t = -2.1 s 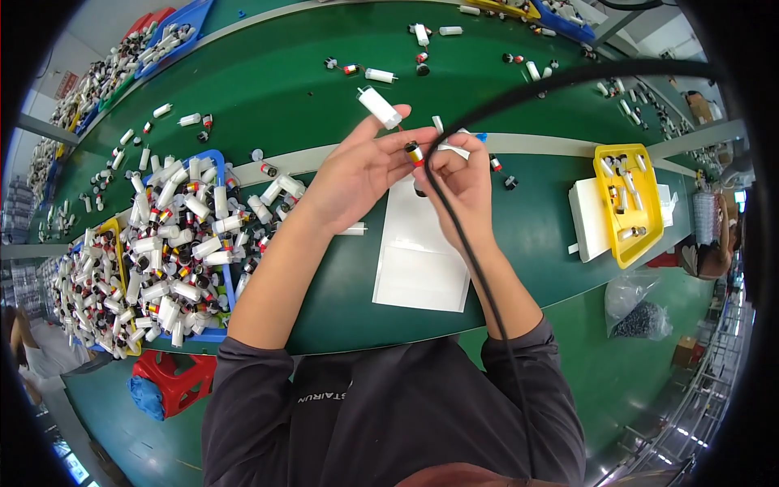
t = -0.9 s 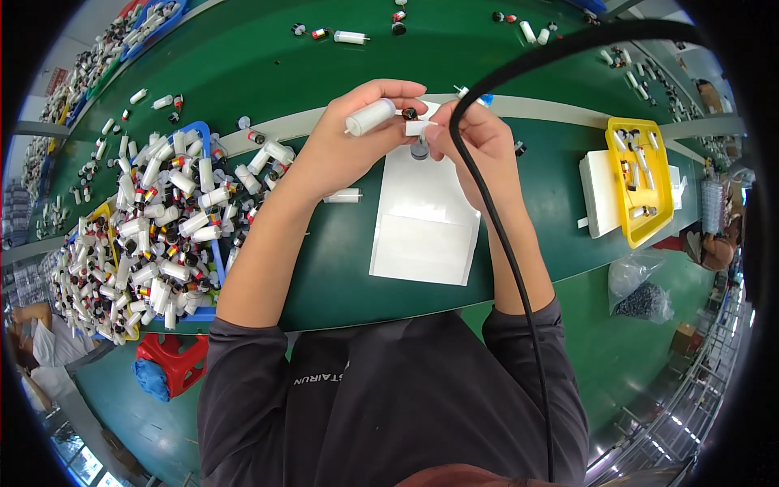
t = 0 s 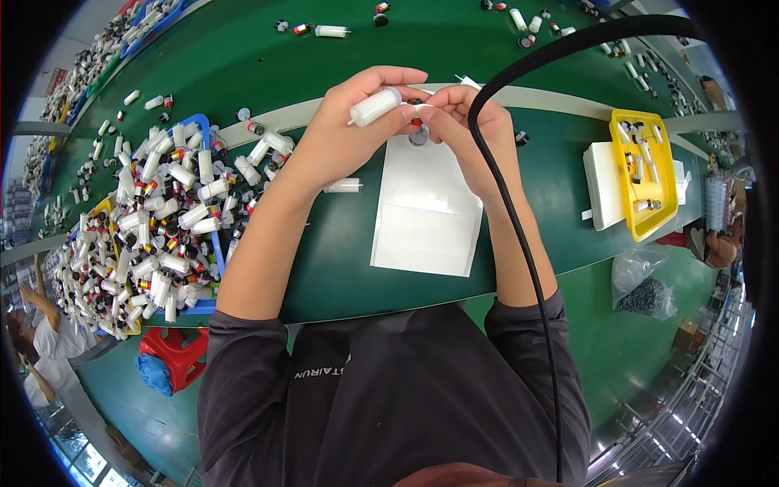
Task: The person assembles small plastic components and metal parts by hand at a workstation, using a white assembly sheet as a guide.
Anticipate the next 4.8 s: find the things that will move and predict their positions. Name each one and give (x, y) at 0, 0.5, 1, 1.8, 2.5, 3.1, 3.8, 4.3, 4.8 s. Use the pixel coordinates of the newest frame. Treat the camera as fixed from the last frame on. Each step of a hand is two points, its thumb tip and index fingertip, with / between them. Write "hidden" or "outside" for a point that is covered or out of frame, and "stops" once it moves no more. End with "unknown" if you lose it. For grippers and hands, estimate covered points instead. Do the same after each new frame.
white cylinder with wired battery and black cap: (375, 106) (371, 108) (152, 109) hidden hidden hidden hidden hidden hidden
white cylinder with wired battery and black cap: (331, 32) (331, 32) (331, 32) (365, 28) (367, 72) (381, 97) (397, 97) (406, 112) (204, 91)
small white sticker: hidden hidden hidden (437, 50) (451, 65) (446, 97) (428, 105) (431, 109) hidden
left hand: (413, 108)/(422, 80) (406, 108)/(412, 81) (244, 63)/(247, 35) (341, 37)/(397, 37) (412, 101)/(414, 66) (414, 108)/(427, 79) (422, 108)/(435, 82) (436, 115)/(445, 79) (212, 53)/(214, 34)
right hand: (428, 107)/(427, 104) (444, 100)/(429, 96) (396, 231)/(397, 211) (400, 133)/(441, 75) (427, 124)/(450, 82) (455, 101)/(456, 94) (439, 102)/(437, 97) (445, 98)/(440, 91) (410, 233)/(409, 201)

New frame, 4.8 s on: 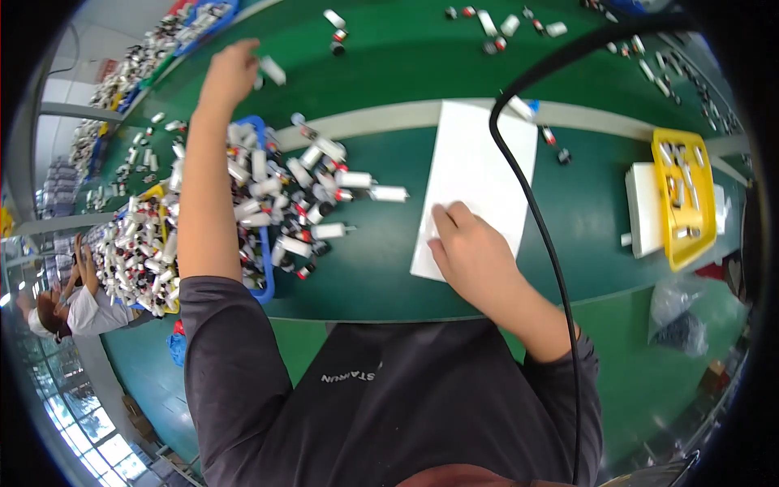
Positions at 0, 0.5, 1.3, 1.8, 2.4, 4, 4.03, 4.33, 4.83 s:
white cylinder with wired battery and black cap: (335, 19) (322, 17) (409, 67) (437, 81) (417, 80) (463, 110) (464, 111) (408, 75) (215, 102)
small white sticker: hidden (438, 238) (479, 88) (495, 103) (483, 102) (487, 122) (487, 120) hidden hidden
left hand: (255, 61)/(256, 43) (345, 27)/(324, 28) (422, 88)/(457, 75) (476, 128)/(476, 103) (461, 110)/(468, 87) (479, 121)/(490, 107) (479, 120)/(490, 104) (399, 65)/(409, 46) (367, 19)/(361, 3)
right hand: (437, 246)/(438, 215) (440, 244)/(451, 224) (455, 131)/(487, 103) (462, 134)/(505, 115) (473, 131)/(497, 111) (496, 113)/(494, 105) (495, 111)/(495, 102) (482, 173)/(489, 154) (449, 250)/(447, 231)

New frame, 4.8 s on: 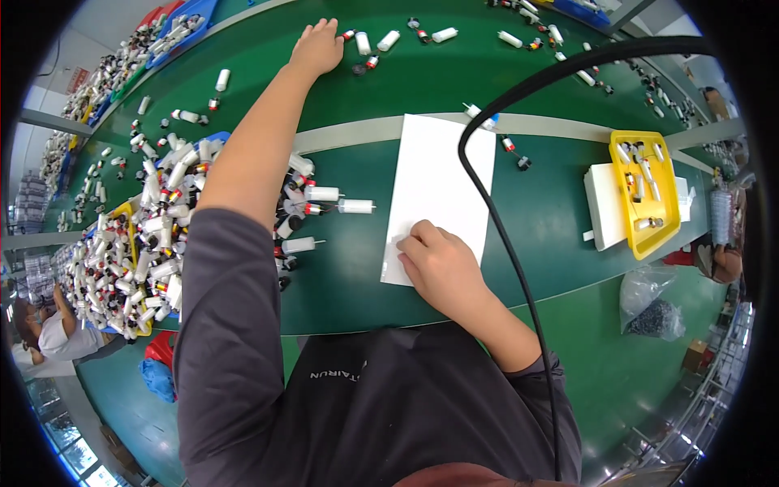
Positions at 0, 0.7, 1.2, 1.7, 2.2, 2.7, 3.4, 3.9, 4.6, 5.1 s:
white cylinder with wired battery and black cap: (363, 43) (353, 66) (345, 24) (411, 72) (390, 83) (384, 88) (400, 98) (405, 118) (408, 102) (199, 95)
white cylinder with wired battery and black cap: (388, 40) (388, 40) (388, 40) (388, 40) (388, 40) (388, 40) (388, 40) (388, 40) (388, 40) (319, 48)
small white sticker: hidden hidden hidden (460, 97) (471, 92) (460, 108) (429, 138) (433, 134) hidden hidden
left hand: (340, 36)/(336, 20) (353, 82)/(353, 54) (343, 29)/(357, 21) (401, 91)/(432, 75) (425, 114)/(432, 81) (425, 118)/(430, 85) (429, 132)/(438, 98) (432, 139)/(443, 108) (417, 102)/(417, 83) (312, 55)/(295, 49)
right hand: (411, 259)/(409, 241) (413, 265)/(408, 247) (424, 221)/(449, 175) (429, 140)/(461, 103) (437, 133)/(468, 102) (436, 141)/(465, 114) (445, 136)/(443, 133) (445, 132)/(445, 129) (471, 116)/(472, 130) (423, 252)/(424, 232)

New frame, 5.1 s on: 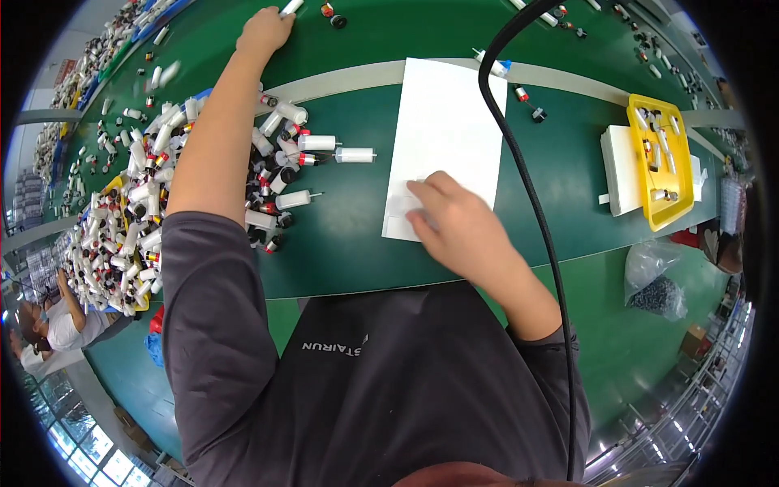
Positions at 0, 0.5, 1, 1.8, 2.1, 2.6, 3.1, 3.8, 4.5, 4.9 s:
white cylinder with wired battery and black cap: (292, 6) outside outside (351, 3) (358, 12) (362, 24) (385, 39) (373, 63) (247, 38) (247, 38)
white sticker backing sheet: (447, 144) (447, 144) (447, 144) (447, 144) (447, 144) (447, 144) (447, 144) (447, 144) (447, 144) (451, 123)
small white sticker: hidden hidden (426, 198) (434, 64) (438, 68) (448, 54) (418, 81) (421, 69) hidden hidden
left hand: (286, 14)/(268, 10) outside (345, 20)/(396, 12) (391, 58)/(404, 14) (408, 71)/(407, 30) (403, 68)/(411, 30) (414, 77)/(427, 44) (418, 73)/(428, 39) (290, 44)/(275, 17) outside
right hand: (418, 213)/(419, 190) (424, 207)/(431, 191) (428, 204)/(440, 192) (405, 94)/(444, 66) (420, 96)/(452, 74) (442, 80)/(463, 59) (435, 72)/(432, 73) (438, 68)/(436, 61) (428, 199)/(428, 174) (438, 197)/(434, 172)

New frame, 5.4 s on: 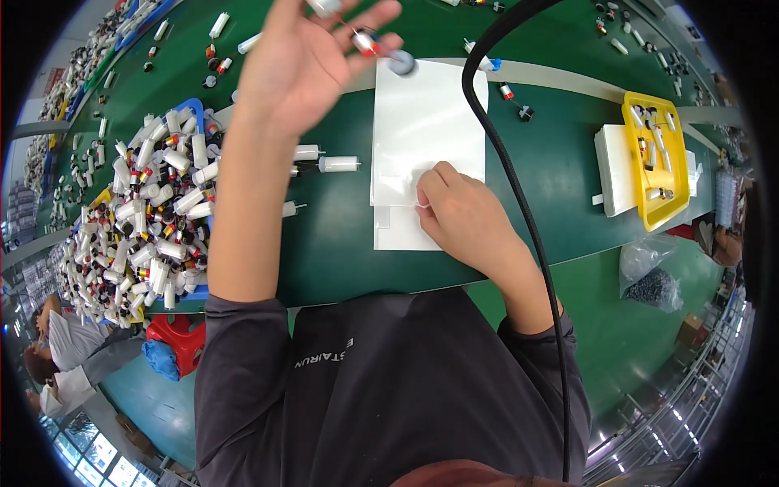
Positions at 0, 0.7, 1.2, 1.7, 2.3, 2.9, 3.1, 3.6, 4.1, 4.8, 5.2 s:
white cylinder with wired battery and black cap: (324, 5) (364, 26) (374, 30) (351, 26) (376, 32) (383, 36) (385, 38) (384, 38) (391, 40) (357, 29) (365, 35)
small white sticker: hidden hidden hidden hidden (423, 210) (422, 206) (421, 210) hidden hidden (452, 89) (430, 88)
left hand: outside (357, 26)/(397, 15) (414, 82)/(415, 33) (386, 67)/(393, 25) (406, 80)/(417, 38) (408, 82)/(421, 41) (410, 80)/(425, 42) (408, 78)/(419, 37) (414, 83)/(424, 39) (393, 79)/(405, 31) (396, 85)/(412, 37)
right hand: (430, 207)/(432, 199) (411, 106)/(445, 70) (435, 99)/(457, 75) (432, 193)/(426, 164) (431, 215)/(439, 198) (425, 212)/(436, 196) (424, 214)/(438, 204) (425, 211)/(430, 197) (429, 214)/(435, 208) (442, 114)/(452, 88) (444, 98)/(444, 83)

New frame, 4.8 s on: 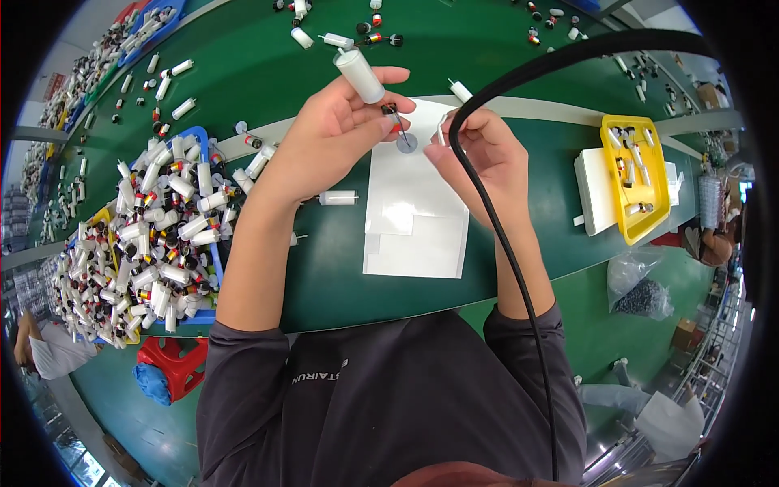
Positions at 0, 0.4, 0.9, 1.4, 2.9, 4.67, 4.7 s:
white cylinder with wired battery and black cap: (360, 75) (368, 79) (388, 93) (384, 97) (226, 79) hidden hidden
small white sticker: (442, 129) (422, 128) (408, 128) (404, 124) hidden hidden hidden
left hand: (389, 120)/(399, 73) (391, 125)/(405, 79) (397, 132)/(419, 89) (399, 134)/(416, 91) (216, 94)/(220, 78) (257, 77)/(275, 73) (242, 73)/(274, 63)
right hand: (432, 152)/(441, 128) (435, 137)/(434, 124) (426, 126)/(418, 120) (418, 121)/(410, 112) (434, 158)/(443, 155) (436, 237)/(443, 217) (437, 236)/(445, 214)

